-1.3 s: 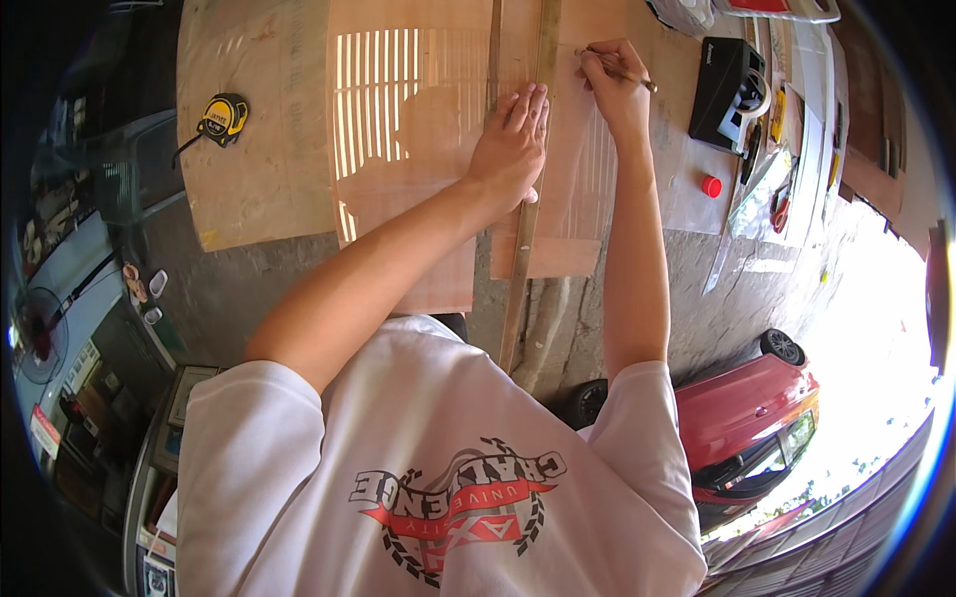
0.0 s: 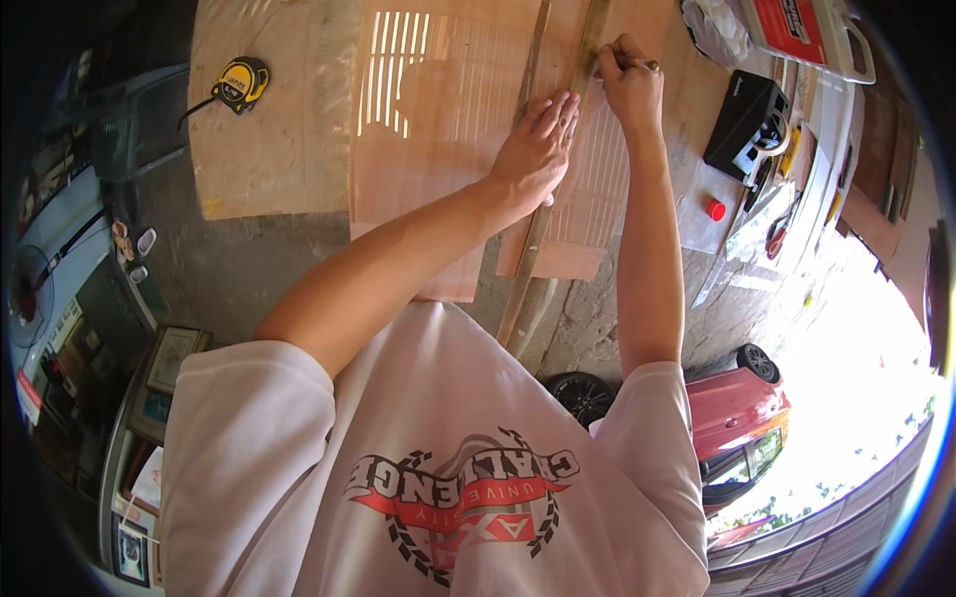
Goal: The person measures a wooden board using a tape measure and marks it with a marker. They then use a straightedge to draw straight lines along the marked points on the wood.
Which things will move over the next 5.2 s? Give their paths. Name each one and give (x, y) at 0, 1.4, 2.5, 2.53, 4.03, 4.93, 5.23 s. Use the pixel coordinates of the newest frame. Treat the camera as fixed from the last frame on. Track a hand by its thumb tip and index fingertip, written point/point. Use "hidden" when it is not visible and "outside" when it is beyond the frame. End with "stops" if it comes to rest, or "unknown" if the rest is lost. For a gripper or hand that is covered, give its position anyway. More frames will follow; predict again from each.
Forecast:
long wooden straightedge: (569, 127) (567, 135) (560, 136) (562, 142) (684, 166) stops
pen-shaped glass cutter: (629, 61) (569, 241) (532, 348) (525, 344) (640, 335) (546, 248) (544, 247)
left hand: (541, 197)/(570, 112) (542, 185)/(573, 106) (539, 201)/(567, 114) (538, 200)/(567, 112) (481, 207)/(480, 211) (489, 222)/(486, 226) (489, 221)/(487, 223)
right hand: (602, 49)/(607, 59) (558, 209)/(562, 218) (535, 315)/(550, 307) (516, 316)/(532, 310) (633, 310)/(637, 300) (530, 255)/(538, 254) (569, 247)/(578, 247)

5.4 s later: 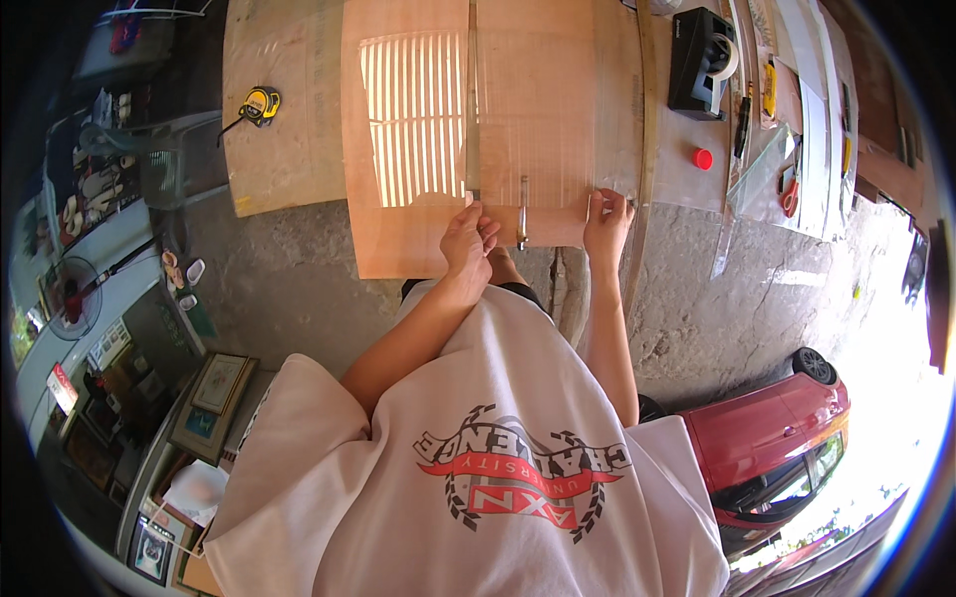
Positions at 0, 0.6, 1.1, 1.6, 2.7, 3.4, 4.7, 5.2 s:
pen-shaped glass cutter: (523, 212) (523, 212) (523, 212) (523, 212) (523, 212) (523, 212) (587, 238) (698, 202)
large clear glass sheet: (460, 121) (460, 120) (459, 120) (453, 116) (428, 108) (419, 105) (448, 141) (413, 142)
narrow clear glass offcut: hidden hidden (592, 119) (593, 114) (772, 173) (763, 164) (770, 176) (770, 176)
left hand: (475, 203)/(476, 207) (471, 204)/(471, 210) (470, 203)/(471, 211) (470, 205)/(471, 210) (443, 200)/(448, 202) (439, 195)/(442, 198) (447, 194)/(445, 191) (428, 201)/(406, 183)
right hand: (594, 195)/(602, 195) (584, 195)/(589, 200) (587, 194)/(587, 200) (601, 200)/(603, 194) (764, 218)/(767, 212) (774, 195)/(777, 191) (571, 217)/(569, 222) (684, 185)/(670, 178)

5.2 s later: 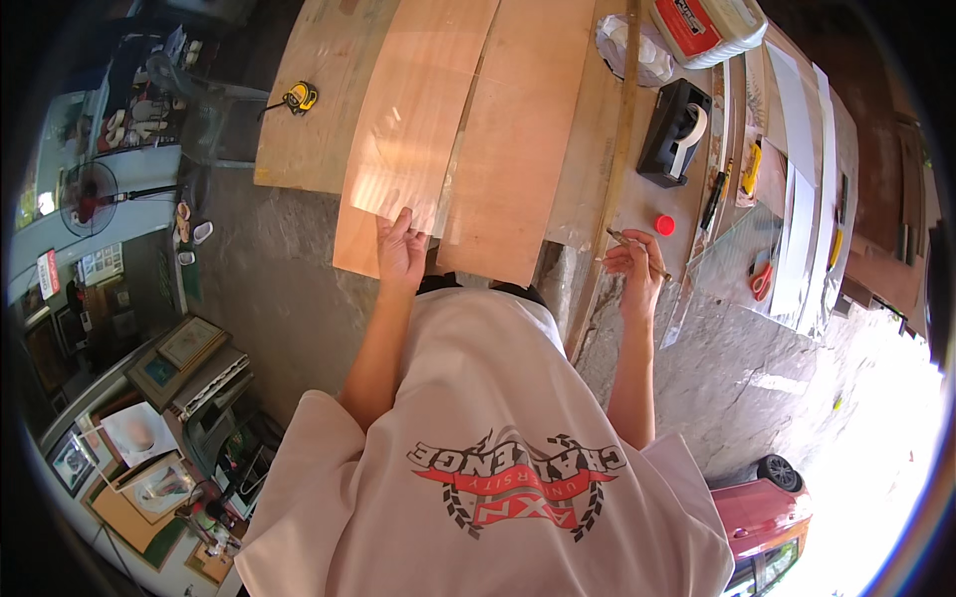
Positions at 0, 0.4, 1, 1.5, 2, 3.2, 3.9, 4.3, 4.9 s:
long wooden straightedge: (618, 161) (618, 161) (618, 161) (618, 180) (592, 180) (509, 188) (514, 176) stops
pen-shaped glass cutter: (639, 254) (650, 281) (598, 339) (594, 315) (556, 322) (483, 321) (489, 311) stops
large clear glass sheet: (406, 161) (392, 115) (438, 113) (447, 113) (452, 126) (464, 149) stops
left hand: (403, 211)/(391, 194) (366, 188)/(371, 167) (413, 155)/(428, 145) (396, 148)/(405, 142) (384, 134)/(364, 120) (512, 186)/(529, 130) (515, 176)/(529, 120) (515, 178)/(529, 122) (515, 183)/(531, 121)
right hand: (635, 242)/(624, 235) (646, 266)/(641, 255) (599, 326)/(607, 318) (580, 307)/(591, 311) (543, 311)/(549, 315) (471, 311)/(480, 313) (469, 302)/(480, 303) stops

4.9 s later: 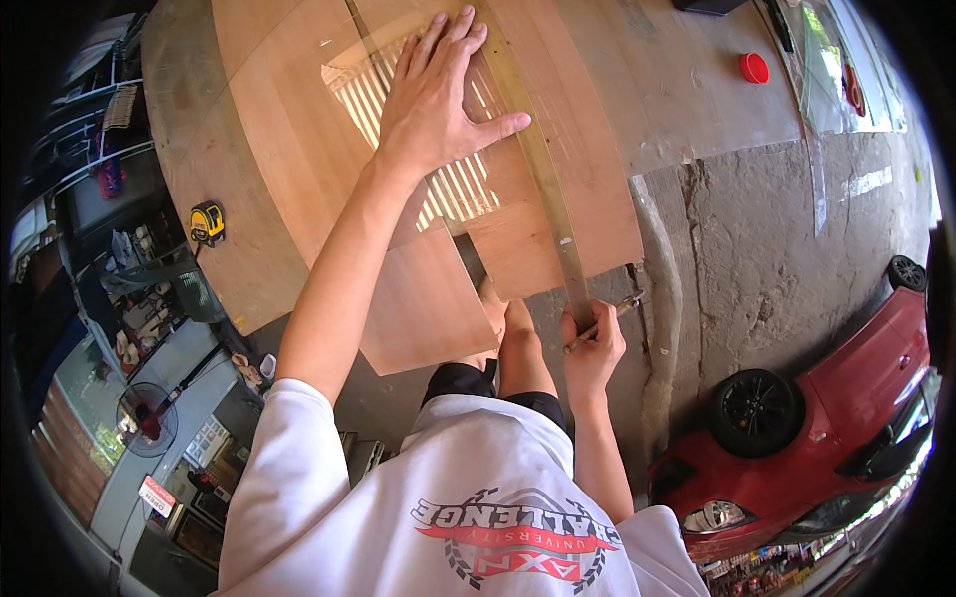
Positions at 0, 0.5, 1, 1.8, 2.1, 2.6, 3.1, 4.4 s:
long wooden straightedge: (526, 122) (523, 122) (506, 124) (509, 126) (527, 130) (535, 130) (534, 129) (531, 118)
pen-shaped glass cutter: (602, 322) (633, 334) (823, 123) (786, 59) (814, 61) hidden hidden hidden
right hand: (567, 313)/(584, 310) (616, 327)/(633, 300) (814, 109)/(812, 104) (768, 55)/(766, 55) (778, 31)/(768, 21) (512, 4)/(528, 1) (497, 12)/(519, 3) (501, 7)/outside

